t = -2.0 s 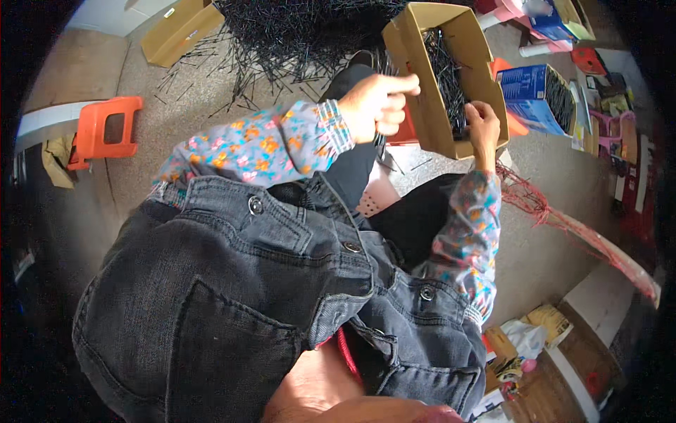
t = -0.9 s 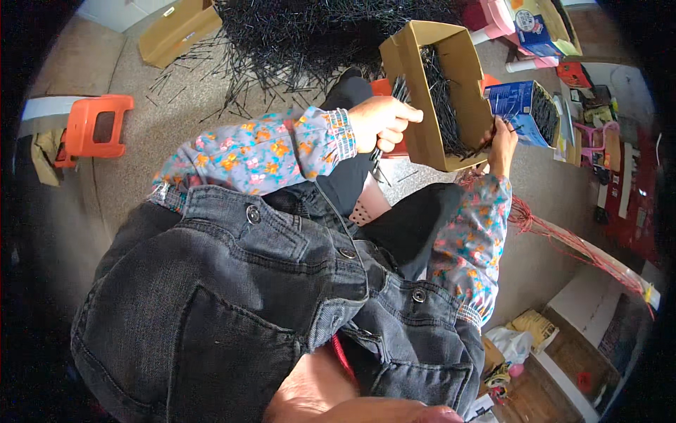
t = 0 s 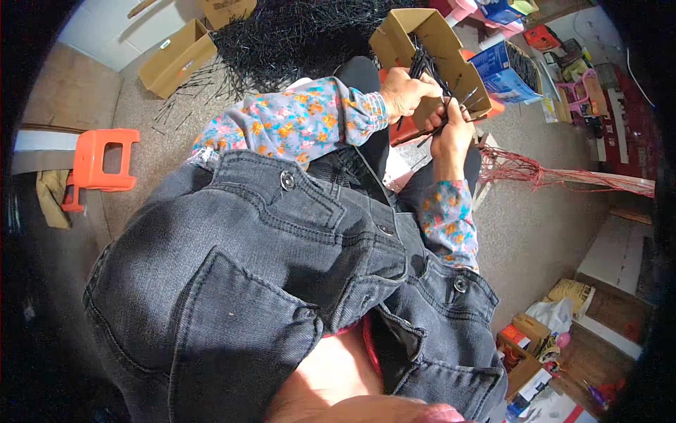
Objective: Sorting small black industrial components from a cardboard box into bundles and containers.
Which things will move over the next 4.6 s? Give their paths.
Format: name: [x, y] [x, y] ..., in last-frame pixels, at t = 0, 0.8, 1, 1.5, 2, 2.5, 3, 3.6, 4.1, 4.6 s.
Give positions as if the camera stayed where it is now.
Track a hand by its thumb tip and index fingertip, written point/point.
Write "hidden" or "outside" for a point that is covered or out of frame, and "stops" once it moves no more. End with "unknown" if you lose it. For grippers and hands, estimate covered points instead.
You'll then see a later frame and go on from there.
large bundle of thin black sticks: [414, 79] [414, 96] [411, 99] [420, 104] [416, 102] [419, 103] [423, 101] [415, 82] [408, 66] [418, 112]
small handful of thin black sticks: [448, 114] [447, 102] [433, 109] [446, 122] [480, 113] [477, 118] [470, 110] [447, 126] [491, 160] [470, 139]
left hand: [440, 91]/[437, 91] [443, 82]/[425, 107] [449, 100]/[427, 127] [442, 121]/[428, 131] [442, 107]/[431, 122] [445, 112]/[434, 128] [446, 113]/[437, 127] [443, 82]/[443, 95] [432, 52]/[440, 70] [446, 121]/[438, 135]
right hand: [454, 97]/[446, 103] [447, 109]/[448, 102] [445, 118]/[443, 103] [466, 119]/[463, 99] [485, 93]/[475, 89] [481, 81]/[478, 70] [472, 71]/[464, 66] [432, 109]/[428, 106] [488, 135]/[480, 146] [461, 117]/[457, 128]

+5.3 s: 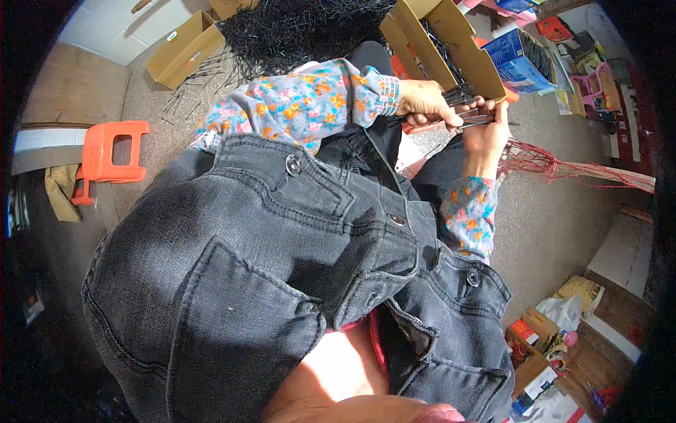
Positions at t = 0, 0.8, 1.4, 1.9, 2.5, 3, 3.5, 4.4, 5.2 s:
large bundle of thin black sticks: [441, 103] [435, 86] [428, 65] [431, 72] [435, 93] [432, 86] [425, 59] [438, 96] [435, 84]
small handful of thin black sticks: [477, 117] [480, 124] [463, 131] [464, 124] [464, 115] [462, 115] [479, 118] [465, 118] [471, 105]
left hand: [458, 125]/[446, 130] [462, 96]/[448, 104] [456, 71]/[459, 80] [457, 61]/[448, 78] [460, 115]/[458, 119] [459, 98]/[446, 98] [449, 75]/[456, 72] [463, 104]/[456, 112] [457, 87]/[458, 96]
right hand: [510, 103]/[494, 108] [479, 99]/[471, 106] [476, 98]/[466, 105] [495, 102]/[480, 115] [496, 96]/[480, 106] [486, 99]/[468, 97] [507, 107]/[484, 96] [480, 93]/[460, 88] [476, 102]/[472, 88]

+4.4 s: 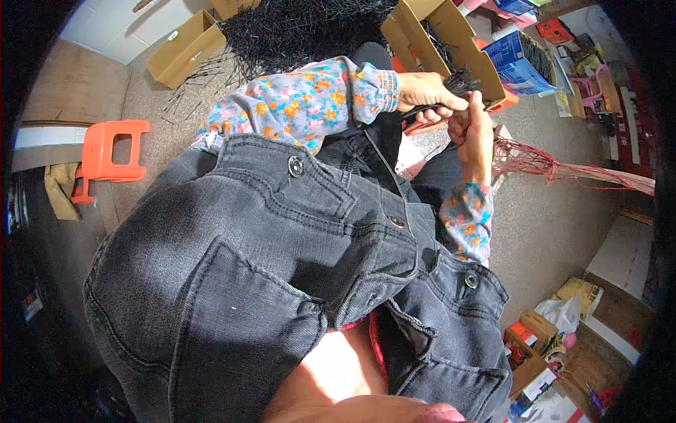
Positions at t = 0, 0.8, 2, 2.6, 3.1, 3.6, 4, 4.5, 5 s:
large bundle of thin black sticks: [438, 98] [436, 86] [411, 79] [409, 88] [408, 80] [415, 58] [433, 69] [435, 69] [425, 68]
small handful of thin black sticks: [465, 119] [471, 107] hidden hidden hidden hidden hidden hidden hidden
small handful of thin black sticks: hidden hidden hidden hidden [492, 91] [465, 96] [462, 114] [458, 114] [456, 108]
left hand: [464, 107]/[456, 114] [457, 89]/[458, 98] [431, 67]/[437, 78] [426, 80]/[433, 88] [434, 71]/[432, 74] [446, 56]/[440, 59] [458, 90]/[455, 87] [458, 89]/[451, 86] [447, 75]/[451, 78]
right hand: [481, 96]/[460, 90] [476, 104]/[473, 90] [470, 93]/[471, 91] [465, 97]/[472, 98] [494, 83]/[484, 88] [472, 94]/[456, 95] [465, 100]/[454, 105] [462, 95]/[450, 103] [460, 97]/[448, 100]

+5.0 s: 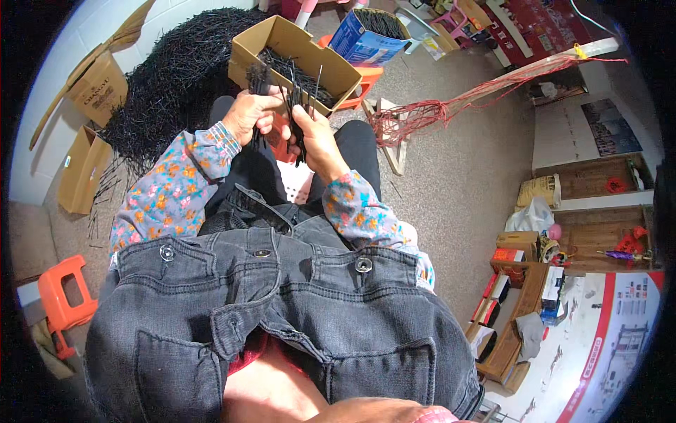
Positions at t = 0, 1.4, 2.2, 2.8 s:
large bundle of thin black sticks: [258, 100] [262, 91] [258, 85] [243, 82]
left hand: [278, 95]/[284, 94] [289, 83]/[287, 82] [283, 70]/[285, 76] [253, 54]/[264, 60]

